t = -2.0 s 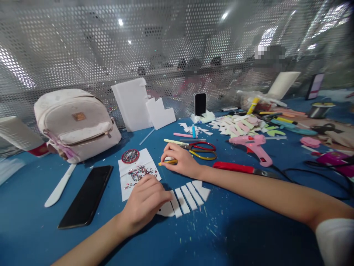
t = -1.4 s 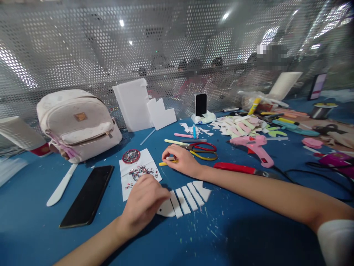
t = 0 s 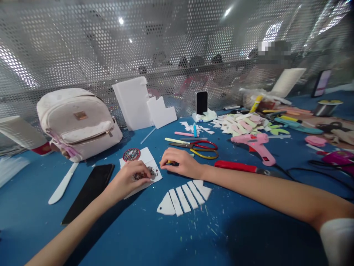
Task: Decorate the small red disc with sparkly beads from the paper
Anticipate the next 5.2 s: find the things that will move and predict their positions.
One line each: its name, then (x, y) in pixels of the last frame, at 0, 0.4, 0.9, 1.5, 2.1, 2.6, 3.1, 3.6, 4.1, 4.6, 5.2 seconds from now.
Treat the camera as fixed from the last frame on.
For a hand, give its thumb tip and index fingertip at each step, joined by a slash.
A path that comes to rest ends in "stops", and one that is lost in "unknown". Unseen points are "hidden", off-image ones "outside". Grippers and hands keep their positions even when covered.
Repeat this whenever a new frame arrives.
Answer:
thin beading wire: (160, 168) (161, 168) (162, 166) (162, 166) (162, 167) (160, 172) (160, 176) (161, 176) (165, 154) (172, 140) (161, 167)
left hand: (151, 178)/(150, 180) (156, 184)/(154, 189) (152, 175)/(151, 176) (151, 175)/(151, 171) (151, 175)/(152, 171) (151, 175)/(154, 170) (159, 173)/(157, 168) (161, 172)/(159, 165) (161, 177)/(163, 172) (161, 177)/(163, 178) (160, 175)/(158, 176)
right hand: (163, 169)/(163, 169) (163, 169)/(163, 169) (164, 165)/(167, 167) (165, 165)/(167, 168) (164, 167)/(166, 168) (163, 171)/(165, 172) (162, 177)/(161, 174) (162, 177)/(160, 174) (165, 153)/(166, 154) (173, 140)/(172, 140) (163, 167)/(163, 168)

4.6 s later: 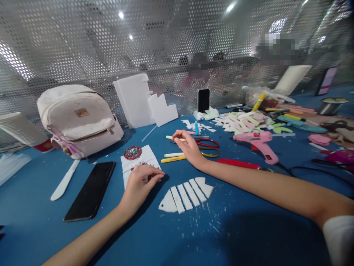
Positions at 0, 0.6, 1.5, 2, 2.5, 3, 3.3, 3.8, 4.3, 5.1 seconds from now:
thin beading wire: (173, 138) (163, 165) (163, 159) (163, 161) (162, 162) (162, 164) (162, 171) (162, 166) (162, 169) (162, 173)
left hand: (162, 174)/(165, 176) (162, 173)/(159, 174) (161, 185)/(157, 189) (155, 175)/(152, 178) (155, 175)/(156, 168) (161, 174)/(163, 175) (159, 171)/(159, 173) (158, 171)/(156, 164) (159, 175)/(156, 165) (160, 178)/(158, 165)
right hand: (175, 138)/(174, 138) (164, 165)/(165, 166) (165, 161)/(161, 158) (164, 161)/(162, 162) (164, 163)/(162, 164) (164, 165)/(162, 165) (164, 173)/(162, 170) (164, 166)/(164, 166) (164, 170)/(164, 169) (163, 174)/(163, 173)

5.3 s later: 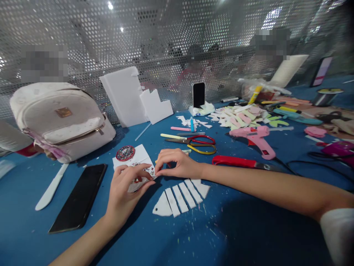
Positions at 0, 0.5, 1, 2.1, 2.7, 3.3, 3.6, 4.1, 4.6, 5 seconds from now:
thin beading wire: (155, 175) (155, 175) (155, 177) (156, 177) (161, 150) (169, 138) (166, 140) (161, 151) (158, 156) (166, 139)
left hand: (154, 180)/(150, 169) (154, 179)/(150, 168) (153, 179)/(149, 168) (157, 174)/(152, 163) (154, 175)/(158, 170) (156, 184)/(162, 187) (160, 190)/(158, 188) (152, 176)/(151, 176) (152, 170)/(155, 171) (143, 168)/(145, 169)
right hand: (156, 176)/(156, 175) (156, 175)/(156, 174) (156, 177)/(157, 176) (158, 178)/(156, 177) (160, 150)/(162, 151) (168, 136)/(171, 138) (166, 140)/(168, 141) (160, 151)/(163, 151) (158, 157)/(160, 157) (167, 139)/(168, 141)

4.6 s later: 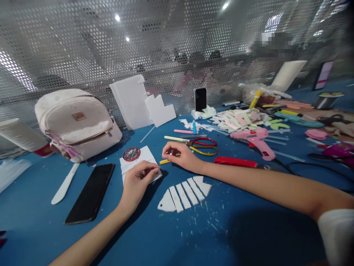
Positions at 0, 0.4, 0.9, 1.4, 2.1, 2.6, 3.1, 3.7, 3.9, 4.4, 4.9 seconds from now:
thin beading wire: (163, 156) (170, 141) (160, 169) (161, 166) (162, 166) (162, 166) (163, 164) (161, 167) stops
left hand: (158, 168)/(160, 170) (149, 166)/(151, 167) (157, 170)/(159, 172) (157, 170)/(159, 172) (157, 170)/(158, 169) (158, 171)/(157, 168) (158, 172)/(156, 165) (160, 174)/(157, 164) (159, 174)/(157, 165) (159, 174)/(156, 164) (157, 172)/(155, 163)
right hand: (162, 157)/(165, 157) (171, 140)/(172, 142) (162, 171)/(162, 170) (161, 167)/(163, 165) (162, 164)/(163, 165) (161, 164)/(163, 164) (161, 161)/(164, 161) (161, 167)/(163, 166) stops

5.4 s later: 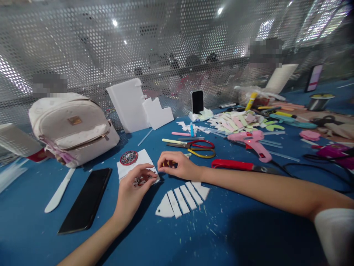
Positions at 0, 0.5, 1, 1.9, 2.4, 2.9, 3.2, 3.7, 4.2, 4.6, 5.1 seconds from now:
thin beading wire: (158, 171) (158, 172) (159, 172) (159, 172) (158, 171) (158, 172) (157, 174) (157, 175) (157, 178) (158, 178) (171, 142)
left hand: (155, 177)/(153, 168) (156, 177)/(153, 168) (157, 179)/(153, 167) (158, 177)/(153, 165) (155, 175)/(150, 163) (155, 174)/(151, 165) (156, 175)/(152, 167) (155, 175)/(151, 167) (157, 178)/(153, 165) (159, 178)/(151, 171) (161, 182)/(164, 183)
right hand: (159, 171)/(161, 171) (159, 172)/(161, 171) (160, 172)/(161, 171) (160, 172)/(161, 172) (160, 172)/(161, 172) (160, 172)/(160, 172) (159, 173)/(160, 173) (159, 175)/(159, 175) (159, 178)/(156, 177) (159, 178)/(158, 179) (170, 143)/(172, 145)

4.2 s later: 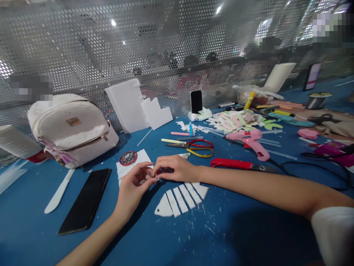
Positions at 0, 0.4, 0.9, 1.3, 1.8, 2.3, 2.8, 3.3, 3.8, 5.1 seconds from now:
thin beading wire: (155, 177) (156, 178) (169, 142) (160, 157) (157, 171) (157, 161) stops
left hand: (156, 178)/(152, 165) (157, 178)/(150, 171) (159, 182)/(163, 183) (154, 175)/(153, 172) (157, 176)/(155, 176) (144, 175)/(143, 178) (143, 175)/(145, 177) (139, 174)/(140, 175) (143, 178)/(144, 182) (147, 174)/(148, 176)
right hand: (158, 178)/(154, 177) (158, 178)/(156, 179) (169, 143)/(171, 145) (162, 157)/(157, 156) (158, 171)/(158, 172) (158, 161)/(160, 163) stops

